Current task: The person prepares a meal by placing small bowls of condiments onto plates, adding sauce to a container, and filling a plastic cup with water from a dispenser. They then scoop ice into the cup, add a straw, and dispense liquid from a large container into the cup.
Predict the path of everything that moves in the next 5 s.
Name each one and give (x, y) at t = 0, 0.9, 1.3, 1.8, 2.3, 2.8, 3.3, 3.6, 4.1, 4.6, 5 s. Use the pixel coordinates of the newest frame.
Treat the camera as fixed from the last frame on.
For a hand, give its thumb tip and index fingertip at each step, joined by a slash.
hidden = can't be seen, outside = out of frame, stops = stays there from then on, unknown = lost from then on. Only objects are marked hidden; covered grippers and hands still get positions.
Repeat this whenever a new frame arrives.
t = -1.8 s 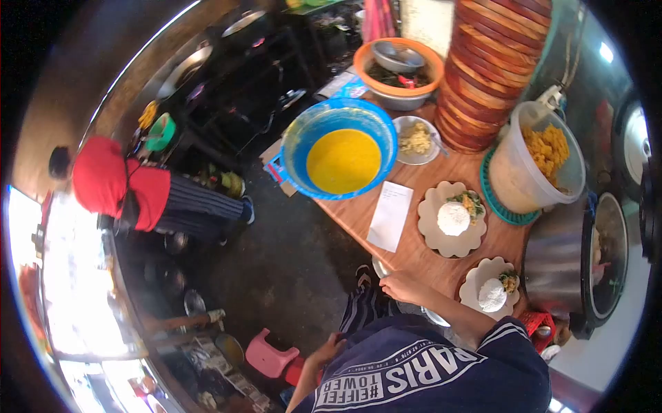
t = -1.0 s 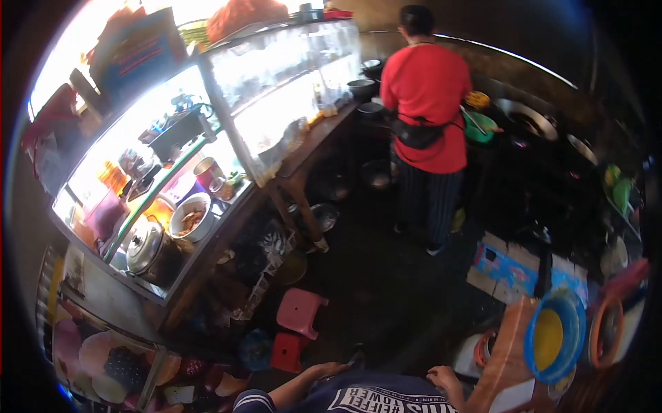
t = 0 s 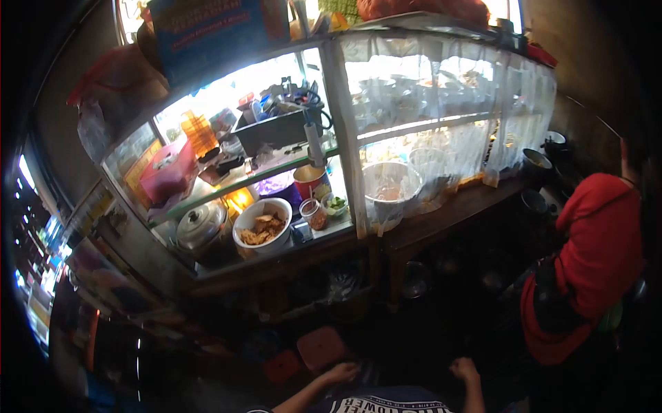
small white bowl of vegetable soup: hidden hidden hidden hidden hidden hidden hidden (478, 98) (473, 181) (475, 176) (475, 176)
white lace curtain: (419, 124) (419, 124) (419, 124) (419, 124) (437, 95) (438, 89) (436, 90) (438, 89) (438, 89) (440, 87) (442, 85)
left hand: (358, 371)/(357, 373) (396, 198)/(401, 197) (430, 186)/(430, 187) (387, 184)/(378, 177) (464, 143)/(466, 135) (465, 124)/(460, 116) (460, 117)/(454, 108) stops
right hand: (450, 369)/(452, 365) (455, 212)/(455, 207) (476, 144)/(477, 138) (473, 133)/(481, 128) (479, 129)/(473, 123) (486, 118)/(482, 114) (477, 100)/(475, 97) (479, 92)/(479, 89) (477, 189)/(476, 186) (493, 106)/(492, 98) (482, 93)/(482, 93)

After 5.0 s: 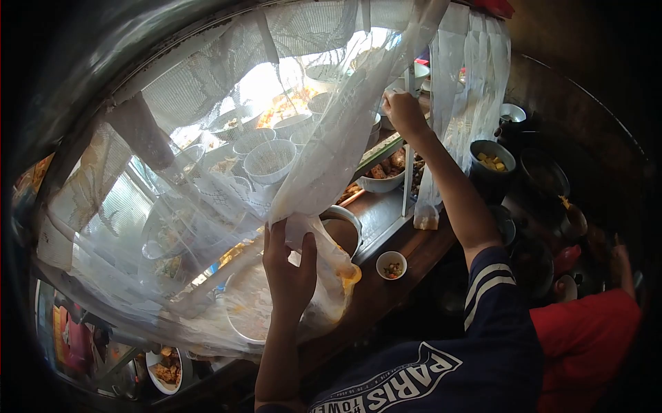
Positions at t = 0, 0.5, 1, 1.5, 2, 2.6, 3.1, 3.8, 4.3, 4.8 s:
small white bowl of vegetable soup: (391, 265) (391, 265) (391, 265) (389, 266) (411, 312) outside hidden hidden hidden hidden
small white bowl of brown soup: (393, 95) (401, 138) (418, 248) (419, 254) (455, 319) outside hidden hidden hidden hidden
white lace curtain: (233, 186) (241, 182) (286, 184) (323, 178) stops
left hand: (309, 234)/(293, 212) (320, 234)/(302, 207) (373, 245)/(368, 218) (392, 281)/(390, 280) (401, 328)/(405, 325) outside unknown
right hand: (385, 100)/(385, 99) (421, 157)/(419, 150) (421, 264)/(421, 259) (422, 272)/(421, 267) (450, 339)/(452, 334) outside unknown

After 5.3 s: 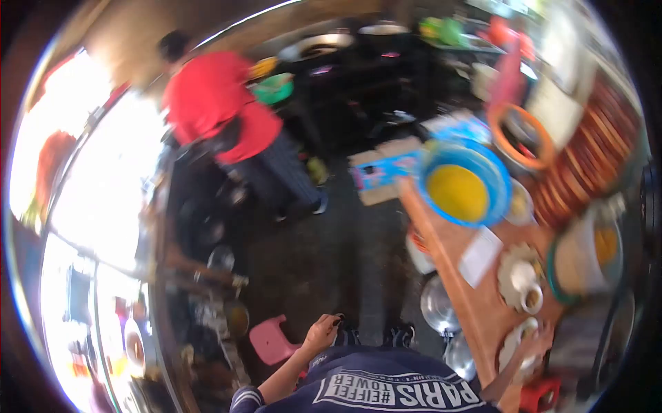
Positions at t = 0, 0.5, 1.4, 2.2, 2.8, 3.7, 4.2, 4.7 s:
white lace curtain: (119, 186) (119, 186) (119, 186) (91, 196) (85, 193) (86, 190) (82, 196) (82, 196)
left hand: (336, 328)/(339, 319) (205, 309)/(203, 304) (118, 265)/(114, 272) (115, 247)/(113, 249) (114, 239)/(111, 244) (75, 269)/(76, 269) (67, 284)/(65, 291) (59, 295)/(56, 295)
right hand: (539, 329)/(551, 322) (285, 239)/(281, 232) (153, 186)/(152, 182) (147, 160)/(148, 152) (129, 170)/(126, 168) (82, 177)/(76, 179) (89, 196)/(86, 198) (87, 210)/(84, 212)

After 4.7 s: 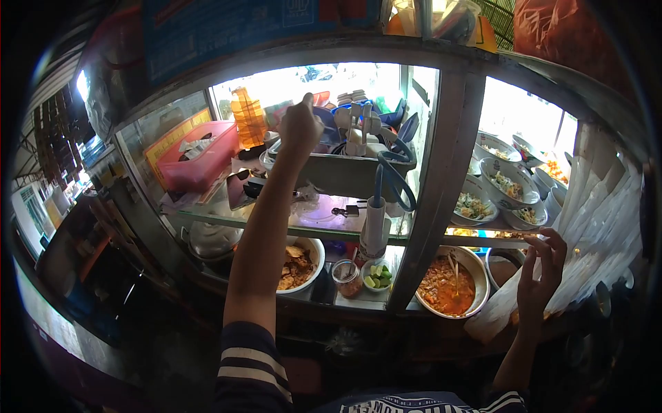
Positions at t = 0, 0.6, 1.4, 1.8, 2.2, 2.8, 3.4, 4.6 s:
white lace curtain: (584, 227) (584, 227) (584, 227) (584, 227) (584, 227) (568, 243) (577, 239) (585, 234)
blue divided sauce dish: (325, 122) (401, 299) (506, 331) (492, 336) (454, 344) (455, 332) stops
blue divided sauce dish: hidden hidden hidden (307, 94) (266, 78) (408, 330) (427, 341) (424, 340)
left hand: (315, 117)/(315, 105) (378, 288)/(387, 265) (306, 111)/(306, 107) (295, 96)/(296, 92) (249, 89)/(251, 86) (387, 341)/(393, 334) (417, 357)/(420, 352) (414, 357)/(418, 351)
right hand: (534, 249)/(530, 241) (417, 289)/(406, 282) (519, 330)/(512, 331) (505, 334)/(500, 335) (460, 339)/(462, 339) (472, 329)/(476, 318) (482, 273)/(482, 274) (456, 258)/(458, 263)

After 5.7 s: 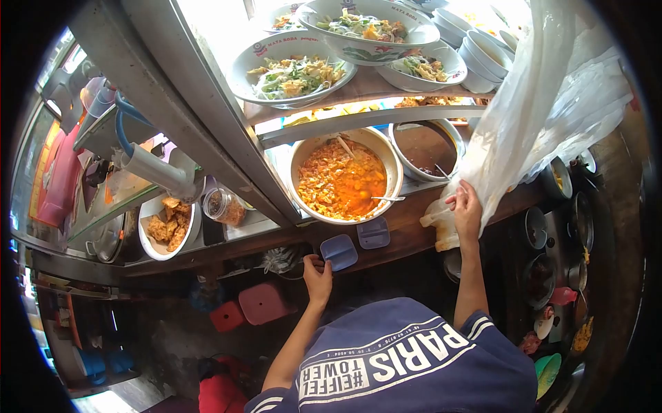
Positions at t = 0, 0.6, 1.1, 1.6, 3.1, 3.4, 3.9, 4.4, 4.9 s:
white lace curtain: (533, 124) (529, 105) stops
blue divided sauce dish: (338, 252) (334, 256) (330, 253) (336, 252) (326, 238) (327, 235) (341, 227) (337, 223) (327, 232)
metal spoon for orange chili sauce: (387, 198) (387, 198) (375, 187) (358, 192) (362, 196) (367, 192) (362, 210) (373, 212) (369, 184)
left hand: (328, 262)/(321, 260) (324, 264)/(322, 264) (320, 263)/(317, 262) (323, 259)/(321, 258) (310, 246)/(311, 245) (312, 243)/(313, 241) (325, 234)/(325, 232) (321, 231)/(322, 229) (311, 241)/(312, 239)
right hand: (458, 188)/(457, 183) (401, 197)/(407, 192) (391, 185)/(389, 179) (378, 188)/(374, 184) (396, 187)/(389, 186) (407, 186)/(397, 185) (405, 208)/(398, 204) (401, 214)/(397, 209) (397, 197)/(391, 188)

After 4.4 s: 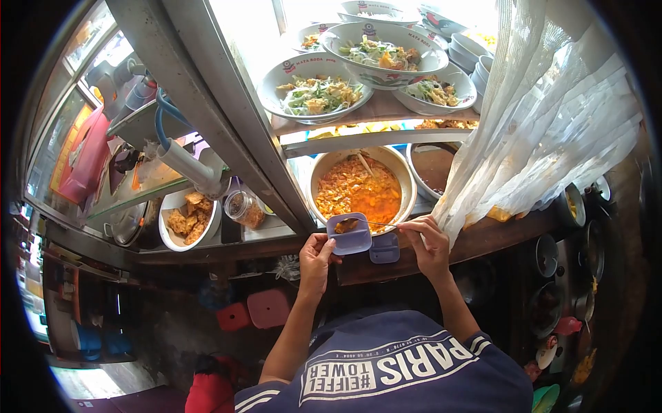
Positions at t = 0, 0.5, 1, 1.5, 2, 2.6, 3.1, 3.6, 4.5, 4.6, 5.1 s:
white lace curtain: (533, 124) (533, 124) (533, 124) (559, 134) (552, 129) (550, 113) stops
blue divided sauce dish: (349, 233) (338, 241) (340, 244) (383, 247) (441, 255) (441, 233) (442, 225) (440, 224) (441, 216) stops
metal spoon for orange chili sauce: (384, 226) (382, 200) (372, 215) (376, 219) stops
metal spoon for dark sauce: (454, 192) (454, 192) (454, 192) (454, 192) (457, 184) (462, 189) (459, 188) (454, 197) (447, 219) stops
left hand: (333, 239)/(334, 238) (323, 248)/(324, 246) (323, 252)/(324, 250) (358, 251)/(359, 247) (429, 254)/(427, 254) (429, 233)/(428, 234) (432, 226)/(430, 225) (430, 225)/(429, 225) (430, 214)/(430, 215) stops
right hand: (408, 229)/(405, 224) (405, 213)/(400, 204) (378, 239)/(376, 222) (498, 206)/(502, 197) (463, 186)/(461, 181) (487, 182)/(480, 186) (483, 204)/(479, 206) (481, 204)/(479, 200) (491, 223)/(486, 220) (486, 223)/(481, 221) (493, 221)/(487, 220)

